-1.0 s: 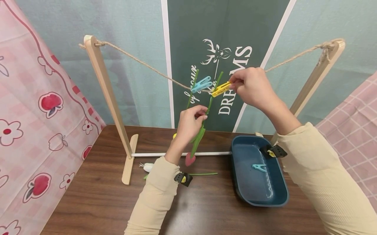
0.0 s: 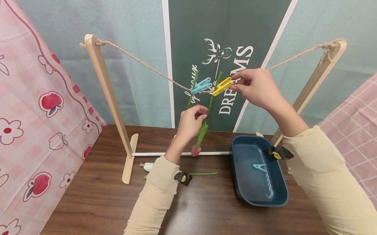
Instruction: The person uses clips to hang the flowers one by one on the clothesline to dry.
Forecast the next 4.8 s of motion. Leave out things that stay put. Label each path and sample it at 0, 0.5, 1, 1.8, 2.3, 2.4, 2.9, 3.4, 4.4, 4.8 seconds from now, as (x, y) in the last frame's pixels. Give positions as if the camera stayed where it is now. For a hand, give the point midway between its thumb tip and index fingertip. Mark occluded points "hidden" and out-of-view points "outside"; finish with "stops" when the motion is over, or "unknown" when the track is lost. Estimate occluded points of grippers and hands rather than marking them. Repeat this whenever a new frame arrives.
left hand: (210, 112) (208, 115) (207, 118) (205, 125) (203, 129) (203, 130) (198, 138) (194, 146) (186, 157) (184, 159)
right hand: (237, 83) (240, 90) (241, 100) (246, 114) (250, 121) (251, 123) (253, 132) (258, 142) (264, 162) (265, 165)

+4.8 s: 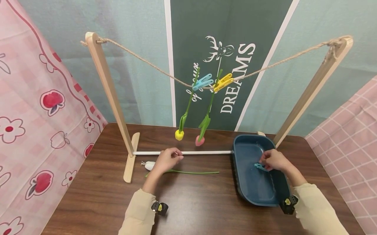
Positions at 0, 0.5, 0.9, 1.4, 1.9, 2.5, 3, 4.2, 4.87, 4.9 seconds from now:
light blue clothespin: (261, 167) (260, 167) (260, 167) (255, 166) (255, 166) (255, 165) (255, 165) (254, 161) (246, 154) (244, 154)
right hand: (267, 164) (267, 166) (266, 167) (262, 164) (264, 165) (263, 168) (264, 168) (265, 165) (257, 158) (256, 157)

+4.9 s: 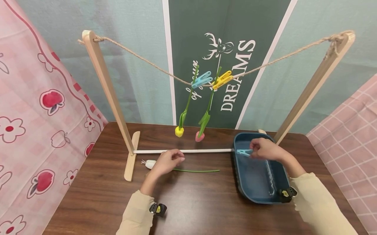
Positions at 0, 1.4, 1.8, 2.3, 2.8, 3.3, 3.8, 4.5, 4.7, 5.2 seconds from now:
light blue clothespin: (244, 153) (214, 159) (212, 160) (212, 159) (211, 156) (210, 155) (210, 153) (211, 153) (212, 153) (214, 152)
left hand: (187, 160) (208, 160) (210, 161) (209, 161) (208, 159) (207, 158) (207, 157) (206, 153) (204, 153) (194, 156)
right hand: (256, 156) (225, 162) (223, 162) (222, 161) (223, 157) (220, 157) (220, 155) (223, 154) (225, 153) (227, 153)

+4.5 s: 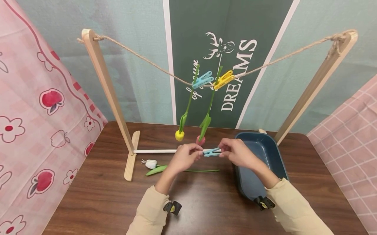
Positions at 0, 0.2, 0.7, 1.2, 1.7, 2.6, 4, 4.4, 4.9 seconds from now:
light blue clothespin: (211, 153) (213, 153) (215, 152) (217, 153) (218, 153) (220, 155) (226, 153) stops
white tulip: (180, 170) (180, 170) (180, 170) (180, 170) (180, 170) (181, 173) (180, 169) (179, 165) (180, 159)
left hand: (207, 153) (204, 153) (194, 156) (189, 165) (187, 170) (185, 172) (185, 169) (182, 165) (183, 160)
right hand: (224, 154) (225, 153) (227, 153) (230, 154) (231, 154) (233, 156) (240, 154) stops

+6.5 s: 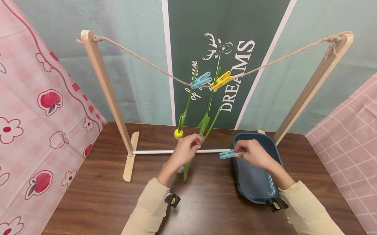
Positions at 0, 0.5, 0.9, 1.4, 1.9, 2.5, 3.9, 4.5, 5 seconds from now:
light blue clothespin: (228, 154) (230, 154) (230, 155) (232, 154) (232, 152) (237, 138) (245, 89) (248, 73) (247, 72)
white tulip: (200, 144) (207, 138) (211, 133) (214, 128) (216, 124) (218, 121) (221, 116) stops
left hand: (205, 145) (212, 138) (217, 133) (218, 128) (221, 125) (222, 121) (225, 118) stops
right hand: (241, 155) (244, 156) (244, 156) (246, 155) (246, 153) (251, 138) (263, 86) (267, 69) (269, 64)

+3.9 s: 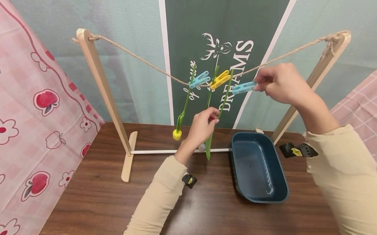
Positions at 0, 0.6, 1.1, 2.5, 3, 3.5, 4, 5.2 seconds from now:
light blue clothespin: (243, 88) (246, 73) (245, 71) (245, 77) stops
right hand: (261, 86) (266, 68) (267, 64) (262, 70) (262, 69) (262, 68) (263, 74) unknown

